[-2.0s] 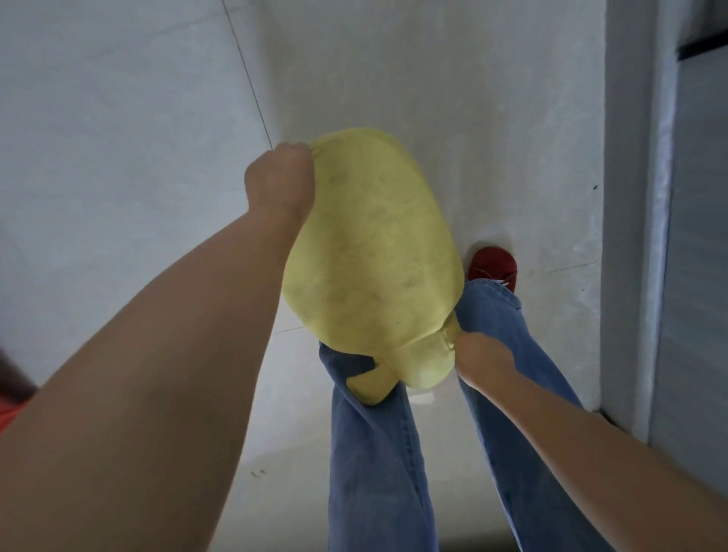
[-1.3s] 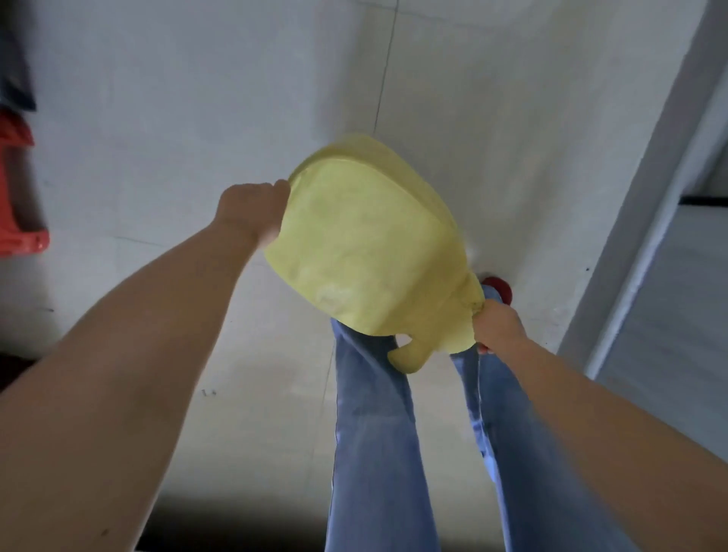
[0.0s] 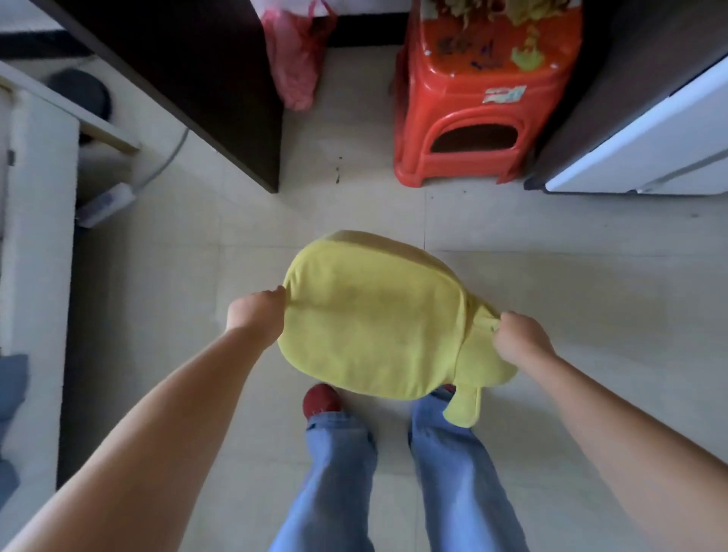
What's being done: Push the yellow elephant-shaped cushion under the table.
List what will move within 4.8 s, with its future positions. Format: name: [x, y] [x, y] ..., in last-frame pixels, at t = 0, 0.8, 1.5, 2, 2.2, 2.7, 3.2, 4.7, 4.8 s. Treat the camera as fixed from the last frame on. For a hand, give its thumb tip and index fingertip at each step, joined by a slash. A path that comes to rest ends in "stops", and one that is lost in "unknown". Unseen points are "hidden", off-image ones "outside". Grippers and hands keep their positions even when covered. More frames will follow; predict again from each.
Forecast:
yellow elephant-shaped cushion: [384, 321] [324, 240] [339, 232] [340, 235] [334, 234] [331, 229] [320, 179] [312, 118] [314, 117]
left hand: [267, 305]/[272, 299] [250, 188]/[259, 182] [307, 143]/[309, 134] [339, 199]/[319, 175] [336, 262]/[329, 204] [322, 258]/[322, 205] [298, 184]/[302, 145] [315, 170]/[308, 104] [315, 166]/[309, 101]
right hand: [509, 330]/[507, 329] [408, 280]/[405, 289] [381, 255]/[386, 258] [354, 219]/[356, 218] [360, 259]/[341, 226] [376, 248]/[338, 224] [351, 196]/[335, 170] [345, 168]/[328, 100] [346, 164]/[330, 96]

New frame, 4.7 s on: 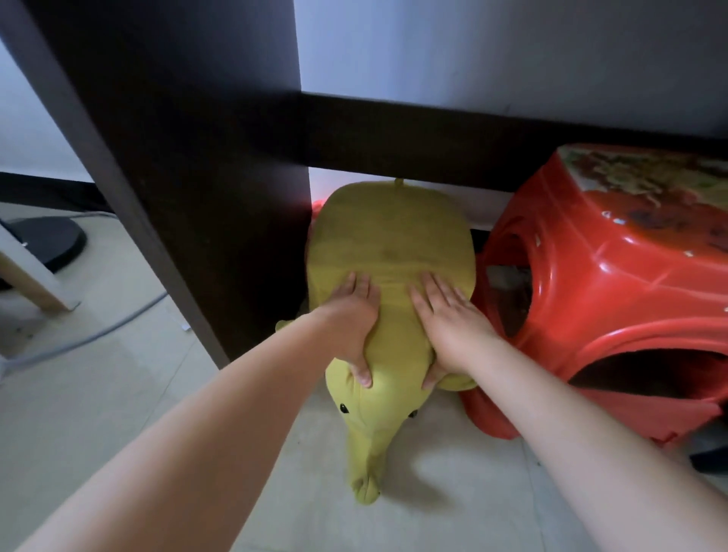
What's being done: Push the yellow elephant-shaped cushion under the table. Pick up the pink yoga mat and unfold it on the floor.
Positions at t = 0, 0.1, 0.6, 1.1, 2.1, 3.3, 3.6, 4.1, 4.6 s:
yellow elephant-shaped cushion: [390, 293] [393, 292] [408, 306] [452, 304] [452, 304] [452, 304] hidden hidden hidden
left hand: [365, 383]/[374, 278] [366, 375]/[375, 274] [369, 371]/[380, 307] [387, 394]/[392, 320] [458, 359]/[441, 337] unknown
right hand: [422, 389]/[408, 277] [423, 381]/[412, 273] [447, 400]/[453, 354] [465, 394]/[454, 359] [570, 421]/[544, 365] unknown

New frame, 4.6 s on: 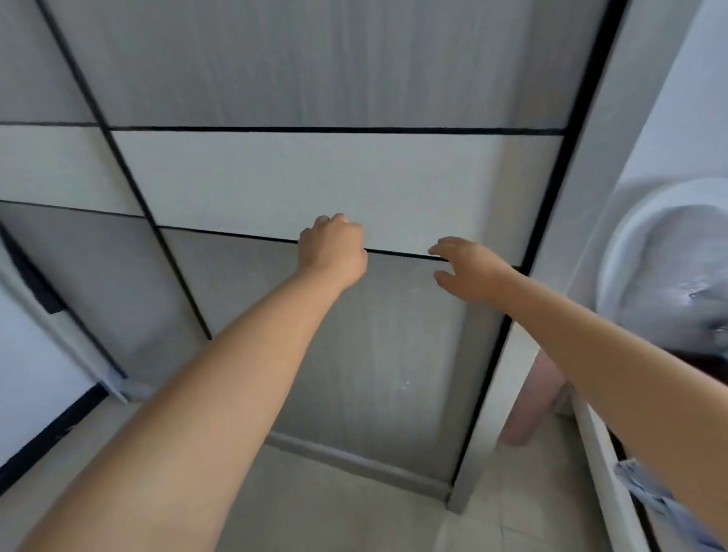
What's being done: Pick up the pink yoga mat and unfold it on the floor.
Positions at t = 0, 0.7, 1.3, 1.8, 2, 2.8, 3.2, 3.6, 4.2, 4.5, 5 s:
pink yoga mat: [532, 401] [532, 401] [532, 401] [524, 384] [519, 397] [515, 410] [513, 447] [443, 535] outside outside outside
left hand: [350, 244]/[349, 241] [609, 284]/[578, 288] [607, 331]/[585, 332] [550, 313]/[528, 315] [545, 325]/[515, 320] [562, 351]/[545, 353] [595, 429]/[597, 438] outside outside outside outside
right hand: [433, 270]/[424, 247] [660, 271]/[642, 267] [657, 313]/[645, 316] [591, 324]/[593, 328] [571, 333]/[586, 335] [598, 352]/[593, 344] [621, 402]/[606, 387] [553, 498]/[537, 495] outside/[231, 541] outside outside

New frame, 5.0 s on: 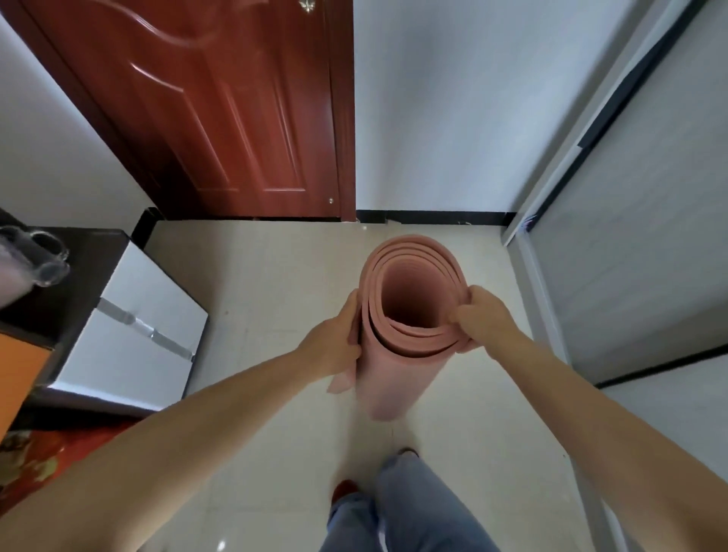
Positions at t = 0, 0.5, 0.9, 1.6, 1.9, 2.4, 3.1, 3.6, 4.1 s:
pink yoga mat: [407, 328] [404, 212] [406, 184] [408, 207] [420, 228] [415, 280] [401, 290] [399, 269] [397, 274]
left hand: [357, 347]/[362, 281] [374, 207]/[383, 183] [387, 183]/[389, 173] [393, 198]/[409, 198] [425, 209]/[432, 213] [433, 255]/[441, 256] [413, 265]/[412, 264] [419, 236]/[434, 231] [388, 260]/[402, 255]
right hand: [447, 315]/[450, 307] [432, 211]/[434, 209] [424, 196]/[430, 195] [423, 221]/[421, 214] [460, 230]/[465, 237] [482, 273]/[481, 275] [440, 286]/[450, 299] [422, 260]/[432, 259] [412, 257]/[418, 254]

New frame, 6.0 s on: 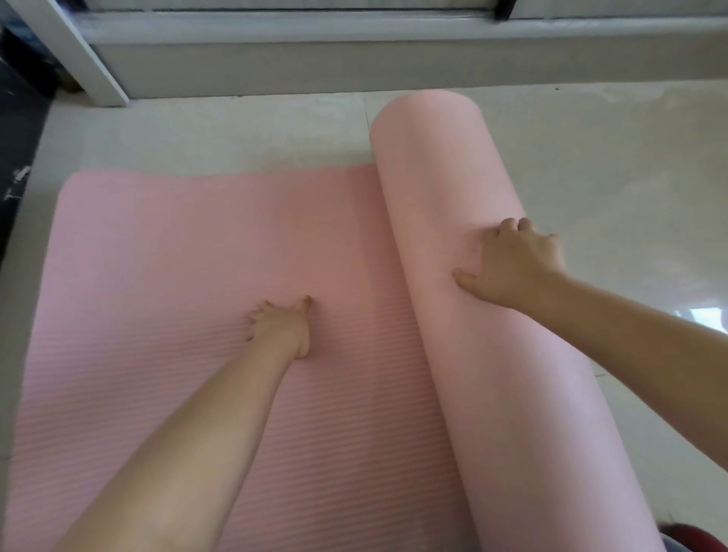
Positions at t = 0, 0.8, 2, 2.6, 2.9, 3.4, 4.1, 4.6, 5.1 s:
pink yoga mat: [353, 341] [463, 308] [531, 298] [591, 296] [617, 294] [707, 283] outside outside outside
left hand: [290, 339]/[303, 293] [463, 324]/[432, 293] [494, 320]/[483, 305] [515, 333]/[487, 292] [534, 319]/[514, 293] [696, 301]/[664, 273] outside/[692, 270] outside/[705, 283] [709, 301]/[676, 272]
right hand: [455, 269]/[494, 239] [545, 236]/[521, 222] [635, 285]/[606, 281] outside/[687, 265] [722, 288]/[711, 266] outside outside outside outside

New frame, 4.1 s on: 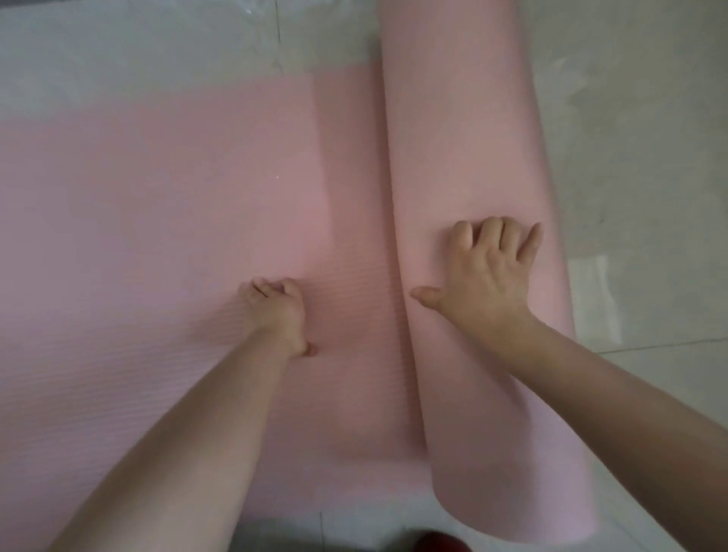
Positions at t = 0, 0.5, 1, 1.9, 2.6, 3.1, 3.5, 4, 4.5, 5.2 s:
pink yoga mat: [313, 279] [343, 270] [346, 262] [495, 259] [613, 248] [616, 204] [609, 190] [628, 181] [613, 199] [537, 231]
left hand: [316, 350]/[275, 276] [319, 359]/[283, 295] [297, 315]/[286, 274] [454, 244]/[445, 226] [600, 194]/[577, 156] [629, 131]/[589, 103] [630, 130]/[581, 122] [634, 128]/[579, 117] [634, 129]/[584, 111] [563, 277]/[534, 231]
right hand: [414, 295]/[462, 237] [485, 294]/[479, 286] [517, 310]/[528, 283] outside outside [708, 162]/[720, 128] [680, 87]/[697, 53] [712, 161]/[709, 141] [695, 217]/[691, 204] [692, 214]/[703, 183]

